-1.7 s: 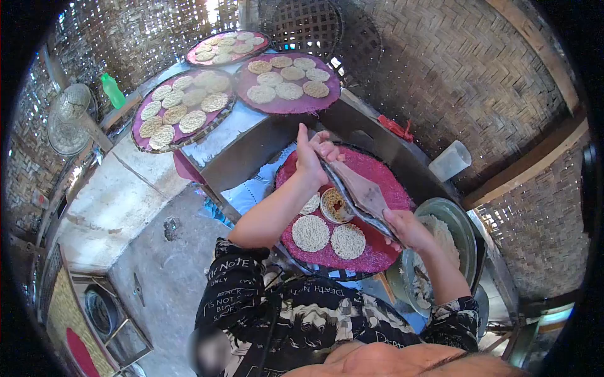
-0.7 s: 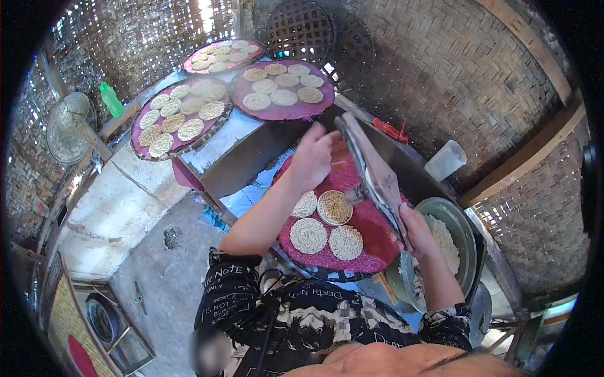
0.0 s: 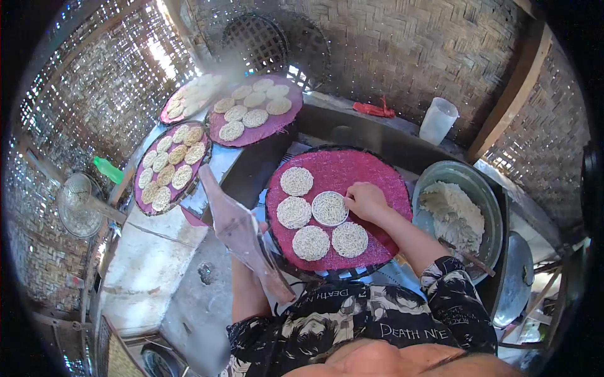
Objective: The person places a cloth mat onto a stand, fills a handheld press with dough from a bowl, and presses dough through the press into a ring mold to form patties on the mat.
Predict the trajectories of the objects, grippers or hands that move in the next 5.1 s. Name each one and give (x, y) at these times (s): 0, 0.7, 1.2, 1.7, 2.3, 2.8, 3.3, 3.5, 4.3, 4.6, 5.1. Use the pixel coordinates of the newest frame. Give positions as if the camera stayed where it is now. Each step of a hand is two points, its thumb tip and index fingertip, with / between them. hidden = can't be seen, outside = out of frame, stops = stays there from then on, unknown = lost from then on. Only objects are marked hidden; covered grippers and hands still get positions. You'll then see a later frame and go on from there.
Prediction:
wooden press body with metal barrel: (261, 247) (248, 256) (256, 260) (286, 271) (483, 268) (457, 235) (466, 209) (456, 206) (438, 206) (435, 207) (454, 202)
wooden press plunger with white shaft: (237, 229) (232, 240) (239, 243) (265, 253) (497, 253) (539, 263) (503, 219) (485, 220) (462, 237) (457, 236) (455, 234)
white ring mold: (329, 208) (384, 223) (345, 248) stops
long wooden spatula: (462, 254) (462, 254) (462, 254) (462, 254) (462, 254) (462, 254) (457, 248) (458, 257) (474, 246) (473, 253) (495, 239)
left hand: (239, 216)/(249, 211) (250, 228)/(245, 227) (249, 232)/(252, 234) (285, 247)/(282, 242) (461, 268)/(461, 263) (454, 250)/(455, 233) (486, 217)/(484, 203) (471, 218)/(475, 200) (455, 221)/(454, 204) (450, 218)/(448, 206) (458, 207)/(458, 188)
right hand: (346, 201)/(351, 200) (402, 219)/(405, 218) (405, 206)/(404, 205) (383, 260)/(377, 257) (499, 257)/(522, 237) (557, 250)/(567, 243) (467, 248)/(471, 233) (467, 262)/(468, 255) (482, 245)/(482, 247) (479, 253)/(480, 254) (518, 255)/(510, 253)

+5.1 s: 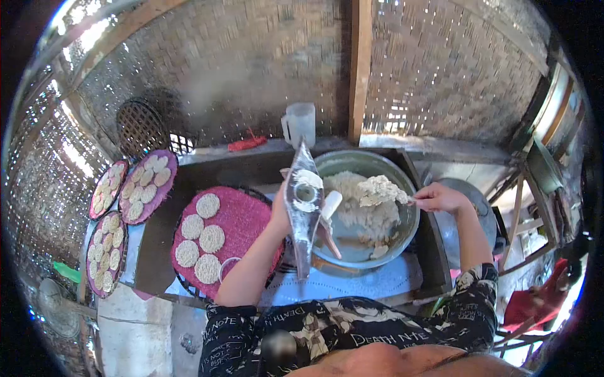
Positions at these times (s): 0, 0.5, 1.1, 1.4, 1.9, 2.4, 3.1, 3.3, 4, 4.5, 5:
wooden press body with metal barrel: (305, 194) (344, 193) (335, 182) (343, 184) (332, 176) (345, 190) (332, 179) (343, 185) (334, 165) (312, 164) (320, 168)
wooden press plunger with white shaft: (324, 221) (336, 220) (348, 218) (347, 216) (346, 211) (337, 232) (345, 220) (344, 236) (351, 211) (334, 210) (338, 214)
long wooden spatula: (406, 199) (407, 173) (411, 171) (417, 164) (417, 163) (405, 169) (409, 160) (400, 164) (366, 180) (371, 198) (372, 205)
left hand: (310, 196)/(305, 180) (353, 198)/(350, 175) (341, 184)/(338, 169) (353, 187)/(343, 169) (331, 173)/(331, 165) (352, 194)/(345, 175) (340, 184)/(333, 172) (350, 188)/(341, 170) (337, 167)/(330, 152) (309, 161)/(317, 158) (321, 171)/(324, 165)
right hand: (417, 204)/(411, 207) (422, 183)/(413, 171) (418, 185)/(424, 182) (424, 175)/(428, 169) (431, 173)/(437, 168) (384, 189)/(391, 184) (410, 171)/(415, 165) (386, 180)/(389, 173) (371, 185)/(374, 182) (374, 201)/(380, 194) (377, 204)/(380, 200)

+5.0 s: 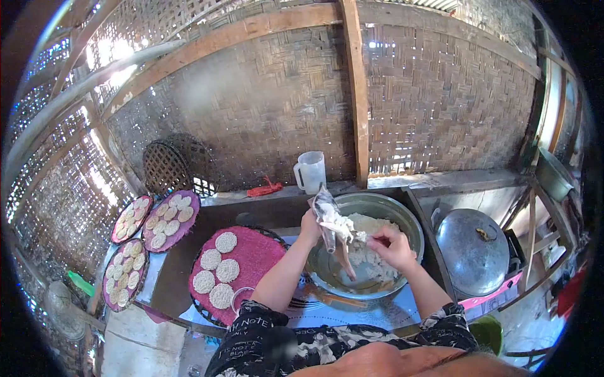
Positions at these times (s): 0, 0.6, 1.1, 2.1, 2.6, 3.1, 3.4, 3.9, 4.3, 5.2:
wooden press body with metal barrel: (325, 209) (277, 209) (232, 219) (213, 296) (224, 288) (186, 299) (221, 291) (224, 297) (215, 285) (224, 293)
wooden press plunger with white shaft: (343, 250) (314, 232) (284, 244) (216, 280) (214, 280) (199, 272) (227, 263) (229, 276) (221, 271) (230, 281)
long wooden spatula: (372, 239) (399, 244) (402, 262) stops
left hand: (326, 212)/(328, 207) (296, 209)/(292, 201) (242, 228)/(241, 220) (229, 305)/(226, 290) (239, 300)/(231, 286) (148, 283)/(147, 228) (180, 259)/(184, 233) (174, 263)/(183, 261) (172, 254)/(181, 259) (179, 263)/(192, 267)
right hand: (373, 237)/(377, 233) (398, 247)/(402, 245) (359, 250)/(336, 252) (230, 317)/(222, 263) (228, 314)/(216, 263) (243, 284)/(239, 305) (261, 264)/(263, 296) (253, 278)/(266, 297) (237, 277)/(248, 283) (247, 290)/(261, 289)

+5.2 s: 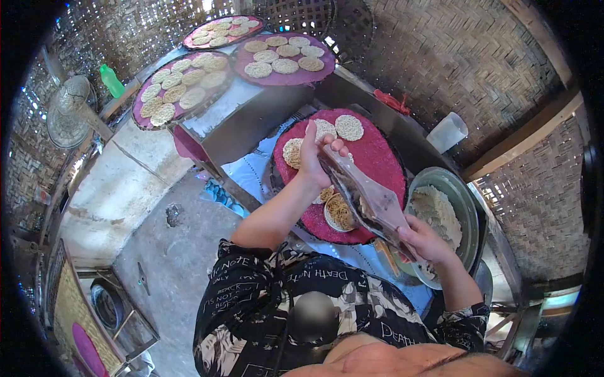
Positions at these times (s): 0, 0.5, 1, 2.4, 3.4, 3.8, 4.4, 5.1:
wooden press body with metal barrel: (356, 203) (313, 181) (284, 186) (297, 181) (300, 189) (307, 196) (373, 180) (361, 178)
wooden press plunger with white shaft: (376, 196) (320, 166) (258, 173) (271, 167) (273, 179) (283, 177) (396, 172) (374, 166)
white ring mold: (343, 213) (343, 213) (344, 212) (370, 184) (354, 191) stops
left hand: (305, 121)/(324, 140) (324, 171)/(326, 160) (293, 164)/(296, 157) (308, 165)/(308, 165) (309, 178)/(307, 167) (310, 177)/(307, 163) (335, 84)/(365, 93) (310, 96)/(333, 102)
right hand: (401, 228)/(392, 223) (373, 201)/(369, 195) (364, 209)/(369, 208) (399, 208)/(397, 207) (367, 190)/(374, 193) (372, 185)/(381, 183) (417, 187)/(393, 207) (393, 179)/(389, 203)

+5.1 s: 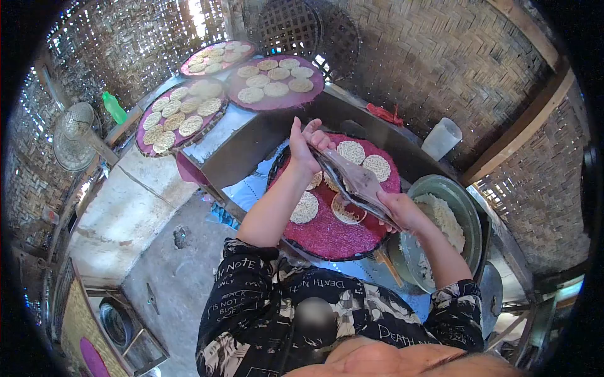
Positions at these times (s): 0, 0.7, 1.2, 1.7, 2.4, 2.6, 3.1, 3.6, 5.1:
wooden press body with metal barrel: (349, 193) (353, 205) (404, 191) (451, 252) (467, 199) (455, 198) (447, 197) (436, 197) (446, 231)
wooden press plunger with white shaft: (361, 181) (361, 196) (417, 169) (487, 274) (485, 229) (473, 229) (467, 226) (461, 227) (415, 262)
long wooden spatula: (459, 281) (459, 281) (459, 281) (454, 279) (447, 275) (460, 278) (442, 286) (458, 272) (497, 237)
left hand: (296, 119)/(318, 123) (301, 130)/(320, 137) (410, 185)/(402, 173) (437, 252)/(442, 244) (472, 217)/(477, 203) (462, 213)/(465, 199) (453, 219)/(459, 193) (446, 219)/(452, 196) (450, 235)/(449, 219)
right hand: (380, 192)/(379, 215) (381, 209)/(381, 226) (427, 191)/(436, 173) (485, 272)/(501, 254) (448, 270)/(451, 267) (463, 276)/(463, 276) (449, 290)/(448, 289) (456, 268)/(456, 267) (492, 250)/(496, 243)

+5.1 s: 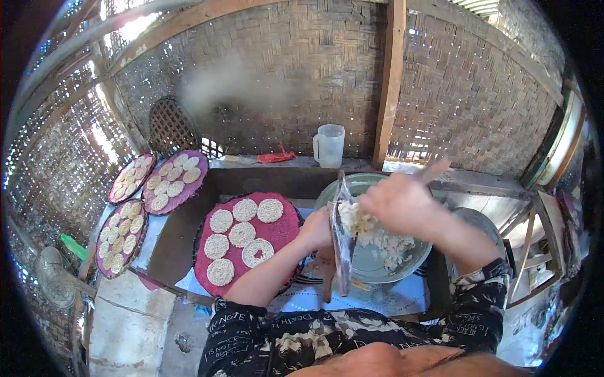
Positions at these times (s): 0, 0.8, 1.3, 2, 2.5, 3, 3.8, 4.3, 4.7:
wooden press body with metal barrel: (342, 226) (342, 222) (321, 209) (326, 208) (344, 219) (340, 210) (346, 210) (342, 211) (325, 199)
wooden press plunger with white shaft: (328, 269) (332, 268) (333, 259) (337, 258) (338, 266) (347, 256) (354, 253) (350, 256) (337, 246)
long wooden spatula: (396, 196) (400, 206) (399, 200) (411, 185) (413, 195) (384, 200) (395, 212) (395, 217) (402, 226)
left hand: (346, 227)/(341, 214) (345, 222)/(338, 212) (332, 214)/(333, 204) (338, 212)/(339, 203) (352, 224)/(344, 214) (344, 211)/(340, 199) (344, 203)/(348, 197) (342, 208)/(347, 202) (327, 197)/(334, 197)
right hand: (380, 215)/(378, 207) (380, 220)/(382, 212) (401, 206)/(404, 196) (413, 193)/(416, 184) (389, 212)/(395, 204) (388, 212)/(390, 206) (389, 218)/(394, 215) (392, 222)/(397, 218) (398, 233)/(401, 227)

